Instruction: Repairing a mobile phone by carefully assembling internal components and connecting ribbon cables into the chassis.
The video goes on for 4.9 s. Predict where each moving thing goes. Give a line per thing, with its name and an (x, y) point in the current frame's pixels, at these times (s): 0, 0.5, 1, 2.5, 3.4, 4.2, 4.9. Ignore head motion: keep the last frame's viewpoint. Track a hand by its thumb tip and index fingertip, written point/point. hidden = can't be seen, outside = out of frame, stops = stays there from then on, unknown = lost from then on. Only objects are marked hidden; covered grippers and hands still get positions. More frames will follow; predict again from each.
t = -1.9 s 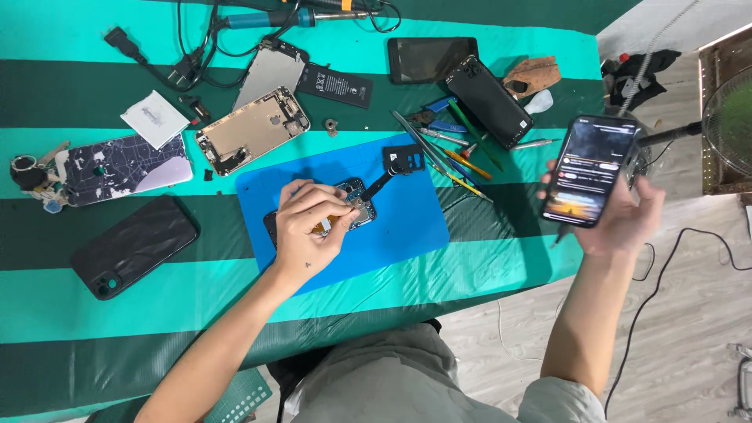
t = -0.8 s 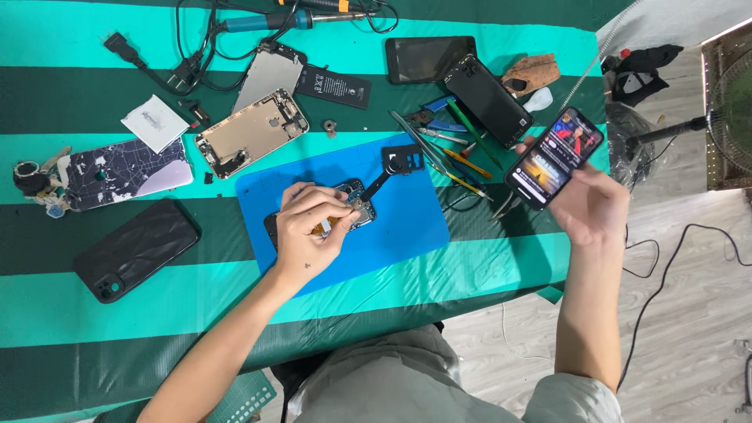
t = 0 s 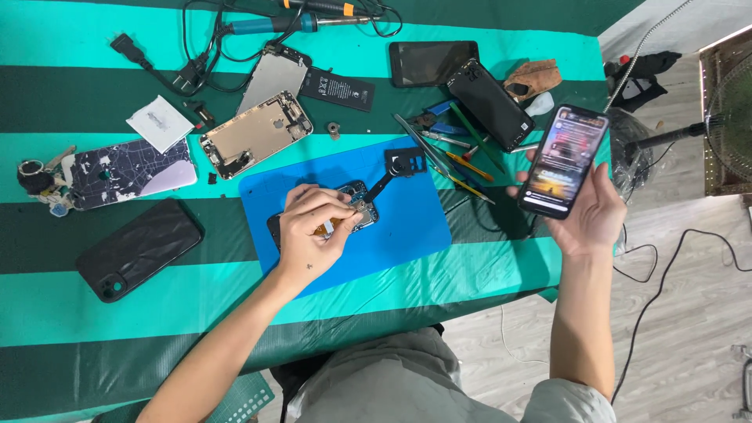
black iPhone with charging cable: (564, 162) (587, 185) (573, 184) (571, 179) (554, 187) (544, 200) (544, 200)
black precision screwdriver: (381, 186) (381, 186) (381, 186) (381, 186) (381, 186) (381, 186) (398, 191)
left hand: (362, 214)/(355, 218) (363, 213)/(357, 219) (363, 214)/(356, 219) (359, 212)/(356, 220) (359, 209)/(356, 219) (350, 204)/(347, 213) (342, 208)/(335, 212)
right hand: (605, 164)/(558, 133) (623, 184)/(580, 150) (608, 175)/(568, 152) (568, 209)/(584, 143) (541, 196)/(561, 165) (420, 220)/(436, 149) (385, 194)/(381, 192)

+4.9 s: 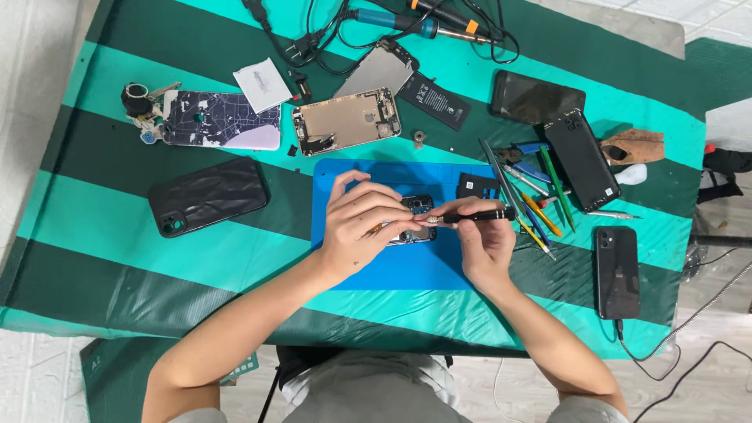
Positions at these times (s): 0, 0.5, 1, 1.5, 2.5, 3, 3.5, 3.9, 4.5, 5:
black precision screwdriver: (470, 216) (470, 219) (463, 225) (461, 227) (465, 220) (465, 221) (472, 213) (485, 184) (466, 185) (465, 182)
left hand: (418, 218)/(411, 220) (418, 222)/(413, 222) (424, 240)/(414, 233) (423, 243)/(414, 235) (419, 231)/(418, 223) (420, 230)/(417, 229) (423, 233)/(422, 206) (418, 243)/(424, 191) (415, 235)/(423, 191) (408, 230)/(418, 187)
right hand: (463, 217)/(459, 214) (465, 221)/(462, 217) (456, 231)/(460, 221) (452, 234)/(457, 225) (457, 226)/(462, 216) (456, 226)/(461, 218) (465, 216)/(468, 204) (473, 188)/(481, 160) (460, 190)/(466, 172) (455, 188)/(463, 171)

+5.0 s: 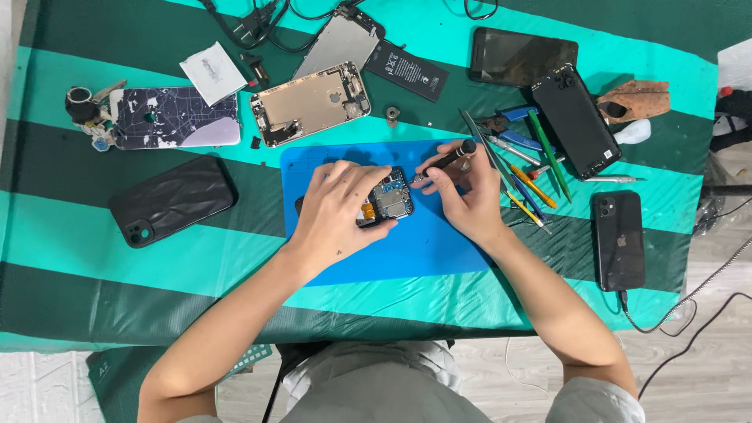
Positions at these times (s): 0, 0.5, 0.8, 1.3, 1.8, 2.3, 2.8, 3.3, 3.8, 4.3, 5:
black precision screwdriver: (447, 160) (443, 173) (440, 178) (437, 181) (434, 195) (428, 204) (424, 200) (426, 206) (420, 208) stops
left hand: (387, 218)/(392, 171) (389, 217)/(393, 174) (390, 218)/(393, 175) (388, 218)/(394, 178) (390, 218)/(392, 180) (391, 216)/(391, 183) stops
right hand: (433, 169)/(439, 149) (425, 183)/(430, 165) (423, 187)/(427, 171) (421, 189)/(425, 174) (415, 199)/(421, 188) (414, 207)/(417, 198) (414, 209)/(434, 169) (416, 212)/(419, 199) (413, 212)/(401, 206) stops

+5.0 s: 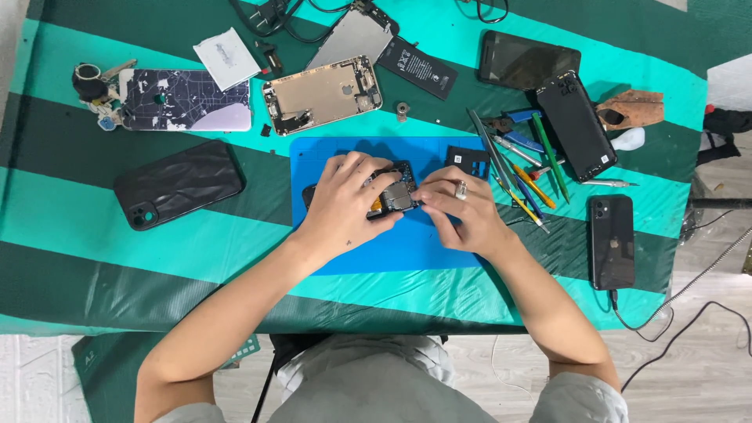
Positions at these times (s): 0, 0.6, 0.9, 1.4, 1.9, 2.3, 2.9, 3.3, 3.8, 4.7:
black precision screwdriver: (431, 199) (430, 198) (431, 199) (429, 200) (432, 210) (435, 208) (433, 210) (437, 205) (466, 195) (443, 230)
left hand: (397, 209)/(397, 180) (397, 209)/(397, 181) (397, 209)/(397, 181) (398, 209)/(396, 181) (397, 211)/(394, 188) (379, 221)/(393, 184) (383, 221)/(388, 168) (383, 221)/(386, 167) (379, 212)/(373, 151) (373, 166)/(371, 163)
right hand: (421, 205)/(418, 197) (418, 206)/(427, 194) (422, 207)/(422, 196) (424, 208)/(419, 204) (419, 205)/(427, 198) (425, 202)/(430, 188) (420, 203)/(428, 195) (416, 197)/(434, 192) (451, 187)/(441, 166) (468, 182)/(463, 159)

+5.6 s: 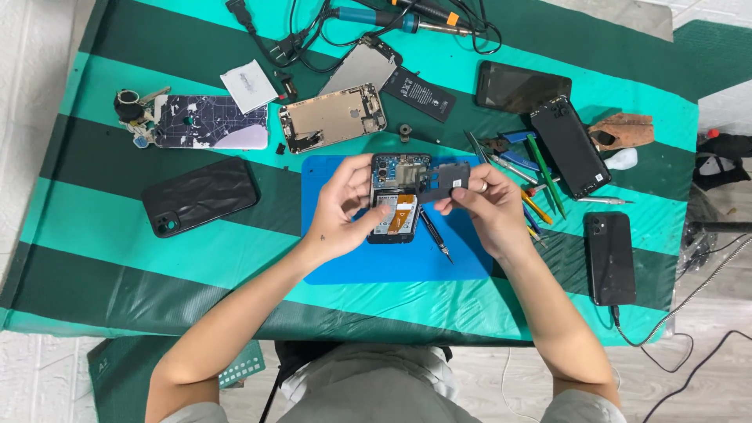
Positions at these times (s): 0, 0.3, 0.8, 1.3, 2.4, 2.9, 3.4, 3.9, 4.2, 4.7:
opened phone with orange ribbon cable: (397, 200) (403, 202) (409, 206) (409, 210) (415, 222) (415, 231) (415, 232) (410, 223) (411, 222) (409, 217)
black plastic motherboard cover: (445, 181) (436, 192) (426, 190) (421, 194) (422, 210) (432, 224) (426, 226) (414, 211) (415, 209) (416, 200)
left hand: (392, 205)/(386, 156) (399, 216)/(396, 160) (400, 218)/(400, 165) (392, 206)/(400, 174) (394, 214)/(405, 192) (400, 236)/(409, 217) (413, 232)/(417, 211) (401, 218)/(404, 196) (402, 216)/(406, 192) (398, 212)/(408, 178)
right hand: (453, 192)/(458, 184) (443, 205)/(451, 206) (440, 207)/(443, 197) (434, 214)/(451, 188) (446, 214)/(443, 205) (441, 228)/(439, 212) (434, 230)/(434, 215) (426, 223)/(429, 210) (426, 222)/(427, 209) (428, 215)/(428, 193)

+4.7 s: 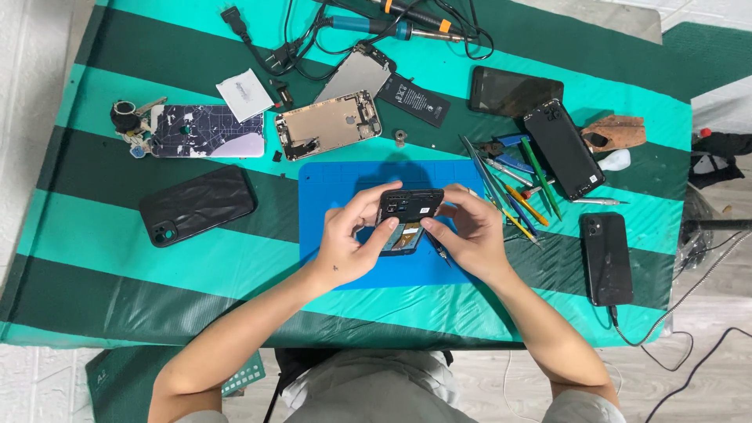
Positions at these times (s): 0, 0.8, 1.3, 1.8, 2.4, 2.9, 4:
opened phone with orange ribbon cable: (405, 221) (406, 227) (406, 231) (404, 235) (404, 230) (407, 230) (370, 236)
black plastic motherboard cover: (411, 204) (414, 212) (415, 197) (411, 197) (412, 198) (411, 193) (428, 210)
left hand: (394, 216)/(403, 183) (406, 224)/(407, 184) (392, 212)/(401, 173) (387, 211)/(393, 172) (394, 217)/(402, 168) (390, 213)/(394, 167) (349, 221)/(350, 194)
right hand: (424, 219)/(424, 197) (414, 226)/(421, 212) (414, 217)/(422, 207) (408, 217)/(419, 209) (423, 212)/(425, 194) (437, 199)/(423, 193) (420, 215)/(445, 219)

